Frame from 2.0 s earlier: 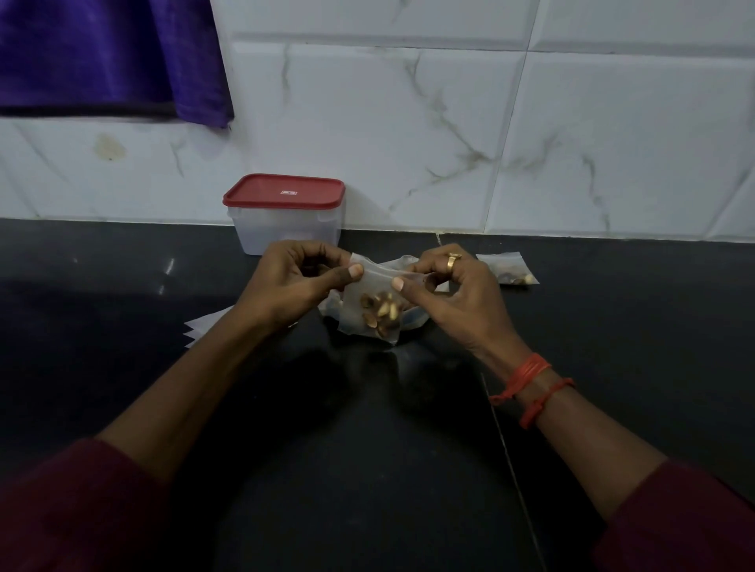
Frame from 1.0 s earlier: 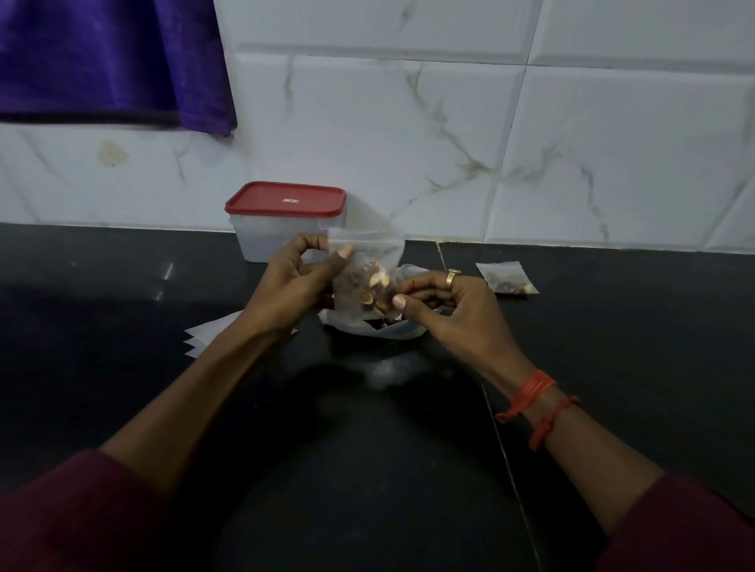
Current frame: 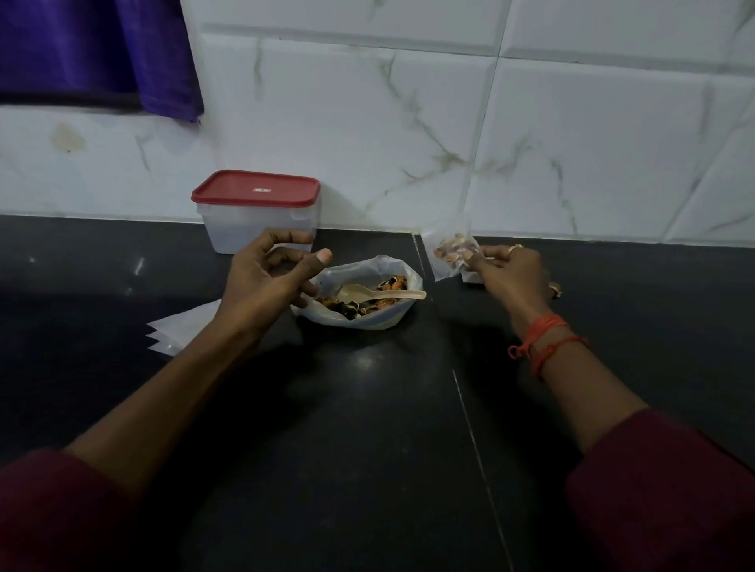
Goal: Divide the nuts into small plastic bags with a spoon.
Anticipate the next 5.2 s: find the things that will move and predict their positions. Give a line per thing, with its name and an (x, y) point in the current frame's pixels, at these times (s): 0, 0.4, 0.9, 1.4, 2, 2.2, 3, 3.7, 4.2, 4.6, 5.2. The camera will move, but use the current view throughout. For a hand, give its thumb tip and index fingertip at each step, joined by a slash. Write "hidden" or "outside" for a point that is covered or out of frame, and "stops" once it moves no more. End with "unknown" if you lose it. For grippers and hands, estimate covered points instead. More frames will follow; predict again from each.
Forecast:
small clear zip bag of nuts: hidden hidden hidden (216, 330) (225, 314) (221, 319) (226, 312) (330, 274) (331, 276) (331, 269) (333, 266)
left hand: (322, 254)/(309, 237) (323, 254)/(312, 241) (320, 257)/(315, 247) (279, 300)/(259, 278) (253, 314)/(242, 273) (250, 322)/(249, 280) (256, 316)/(256, 282) (362, 305)/(340, 223) (359, 306)/(346, 232) (357, 301)/(335, 251) (345, 276)/(347, 277)
right hand: (464, 247)/(474, 255) (466, 253)/(480, 270) (402, 253)/(407, 249) (342, 297)/(332, 289) (345, 301)/(341, 290) (345, 301)/(339, 290) (342, 303)/(336, 293) (382, 265)/(369, 257) (374, 265)/(366, 274) (368, 270)/(367, 264) (345, 283)/(352, 273)

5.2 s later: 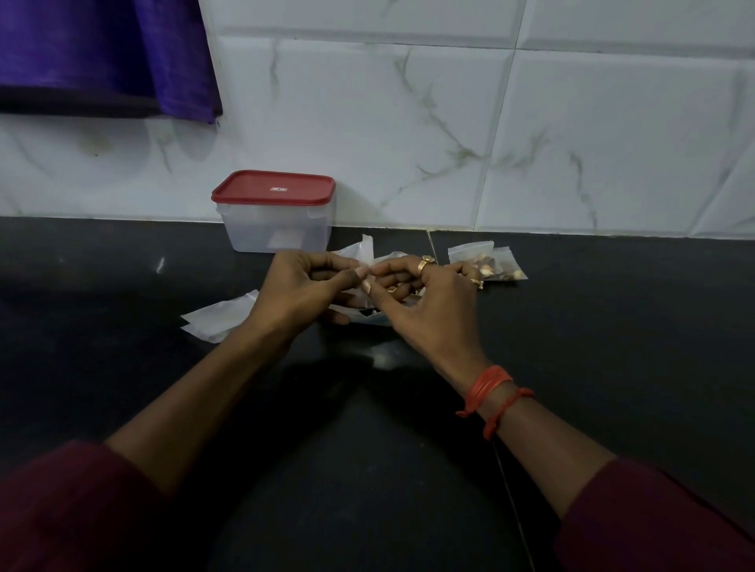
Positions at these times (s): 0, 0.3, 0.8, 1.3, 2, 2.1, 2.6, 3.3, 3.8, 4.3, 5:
small clear zip bag of nuts: (350, 262) (347, 261) (345, 256) (349, 259) (351, 260) (351, 261) (365, 272) (362, 269) (360, 284) (362, 290) (330, 270)
left hand: (361, 272)/(364, 273) (368, 274)/(364, 278) (367, 265)/(364, 266) (365, 267)/(365, 270) (370, 271)/(367, 277) (369, 276)/(364, 280) (365, 288)/(361, 292) (370, 309)/(359, 235) (361, 315)/(361, 254) (388, 322)/(380, 257) (353, 295)/(328, 237)
right hand: (362, 279)/(369, 269) (360, 289)/(369, 270) (369, 276)/(368, 260) (365, 281)/(374, 265) (373, 272)/(374, 259) (374, 276)/(381, 264) (390, 278)/(392, 268) (406, 273)/(385, 273) (390, 290)/(376, 291) (379, 300)/(366, 280) (398, 292)/(407, 282)

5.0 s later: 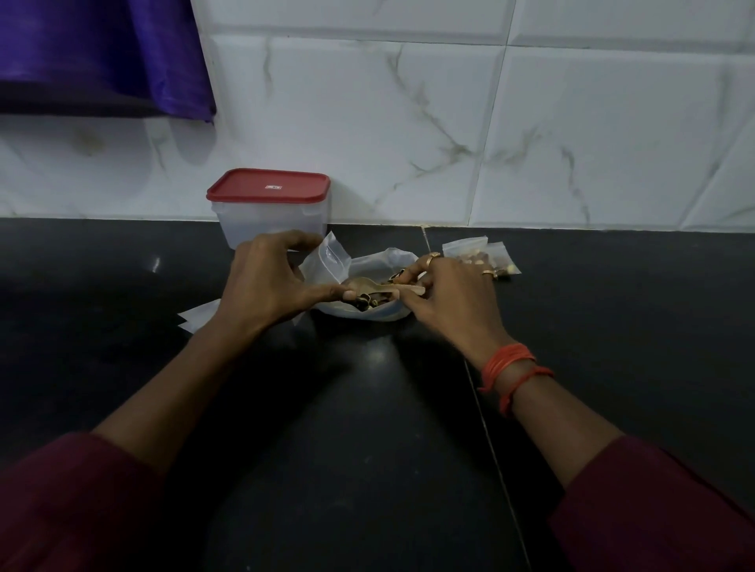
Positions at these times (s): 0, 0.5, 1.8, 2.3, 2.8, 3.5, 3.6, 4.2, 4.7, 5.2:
small clear zip bag of nuts: (324, 267) (316, 275) (316, 284) (312, 289) (316, 281) (298, 269) (302, 273) (309, 291) stops
small beige spoon: (383, 288) (394, 267) (380, 290) (384, 286) (366, 267) (391, 250) (392, 254) (388, 284) (387, 285) (381, 289)
left hand: (348, 290)/(323, 234) (349, 288)/(323, 239) (345, 292)/(330, 256) (340, 298)/(323, 255) (350, 297)/(330, 249) (317, 256)/(305, 239) (322, 262)/(307, 241) (331, 285)/(324, 263) stops
right hand: (393, 287)/(401, 277) (405, 243)/(402, 249) (407, 279)/(387, 286) (427, 270)/(406, 278) (394, 250)/(375, 256) (432, 228)/(409, 236) (427, 231)/(408, 240) (409, 260)/(394, 279) (408, 254)/(400, 276) (405, 278)/(387, 285)

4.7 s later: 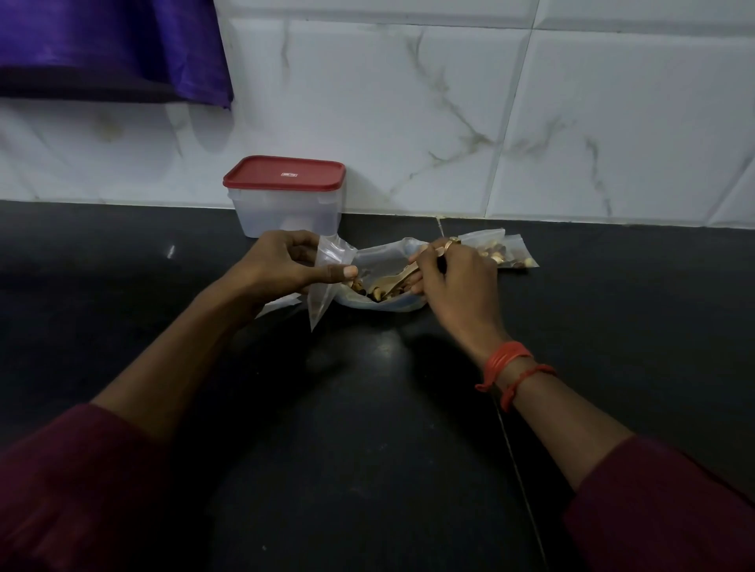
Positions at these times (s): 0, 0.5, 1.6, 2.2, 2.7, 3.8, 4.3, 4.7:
small beige spoon: (403, 275) (396, 280) (373, 248) (405, 267) (391, 282) (393, 282) (391, 253) (369, 254)
left hand: (348, 271)/(342, 250) (348, 273)/(339, 249) (357, 272)/(337, 237) (351, 279)/(332, 240) (351, 290)/(338, 251) (346, 286)/(335, 249) (359, 288)/(336, 246) (353, 276)/(331, 248)
right hand: (425, 244)/(416, 267) (422, 268)/(403, 275) (388, 257)/(382, 242) (413, 253)/(410, 253) (408, 269)/(399, 274) (417, 275)/(406, 277) (416, 246)/(400, 247) (380, 260)/(371, 246)

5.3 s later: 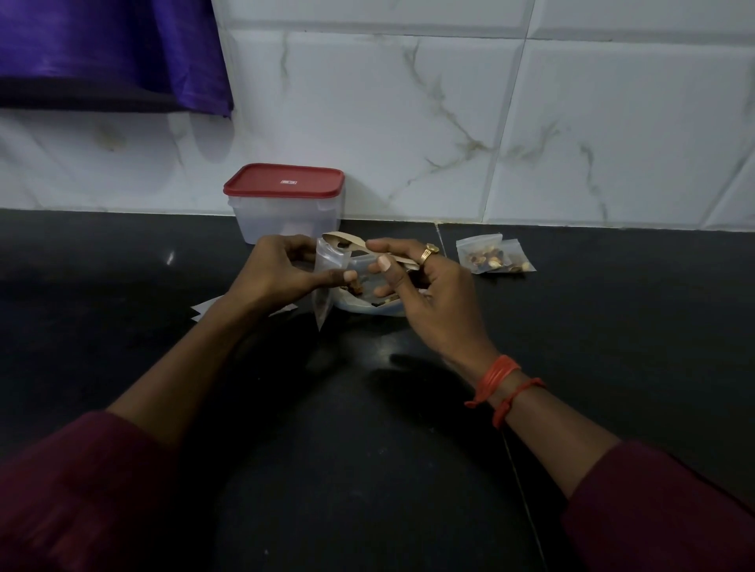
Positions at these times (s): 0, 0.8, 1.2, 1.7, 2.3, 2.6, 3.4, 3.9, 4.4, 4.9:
small clear zip bag of nuts: (329, 280) (325, 279) (324, 278) (327, 283) (326, 282) (328, 282) (331, 283) (329, 278) (316, 258) (324, 278)
small beige spoon: (366, 249) (384, 278) (382, 279) (385, 288) (381, 291) (384, 285) (386, 253) (371, 246) (393, 274) (383, 281)
left hand: (348, 277)/(331, 255) (343, 284)/(330, 253) (341, 286)/(330, 250) (343, 289)/(336, 254) (339, 292)/(334, 255) (340, 286)/(333, 255) (353, 285)/(335, 250) (352, 282)/(333, 252) (339, 257)/(318, 224) (340, 282)/(330, 247)
right hand: (385, 256)/(373, 241) (393, 275)/(381, 270) (388, 275)/(377, 270) (402, 277)/(391, 278) (401, 284)/(389, 284) (409, 280)/(396, 279) (419, 248)/(402, 244) (398, 248)/(381, 237) (404, 261)/(393, 267) (395, 269)/(380, 272)

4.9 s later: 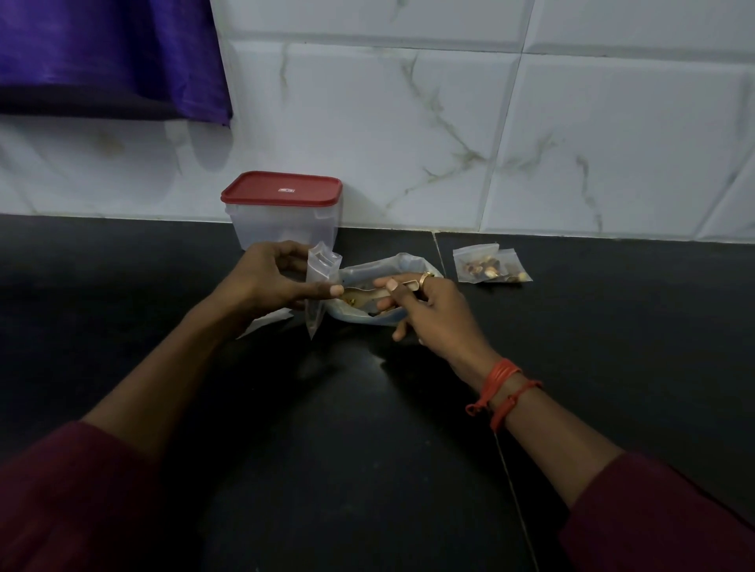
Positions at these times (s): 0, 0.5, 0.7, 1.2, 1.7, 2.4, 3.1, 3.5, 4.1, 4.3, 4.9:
small clear zip bag of nuts: (320, 288) (320, 286) (320, 284) (323, 285) (320, 282) (345, 287) (378, 303) (389, 304) (386, 306) stops
small beige spoon: (380, 291) (376, 298) (378, 294) (378, 255) (390, 248) hidden hidden hidden hidden hidden hidden
left hand: (336, 292)/(327, 257) (337, 291)/(326, 257) (340, 286)/(324, 254) (347, 288)/(328, 249) (343, 281)/(321, 243) (380, 281)/(358, 242) (371, 283)/(370, 251) (370, 279)/(373, 271) (374, 279)/(376, 274) (375, 281)/(373, 277) (362, 278)/(362, 277)
right hand: (391, 279)/(377, 282) (396, 293)/(379, 292) (404, 290)/(387, 289) (409, 256)/(389, 248) (416, 248)/(397, 240) (364, 273)/(370, 266) (380, 286)/(382, 278) (385, 281)/(386, 273) (383, 281)/(385, 275) (383, 281)/(381, 277) (400, 287)/(404, 278)

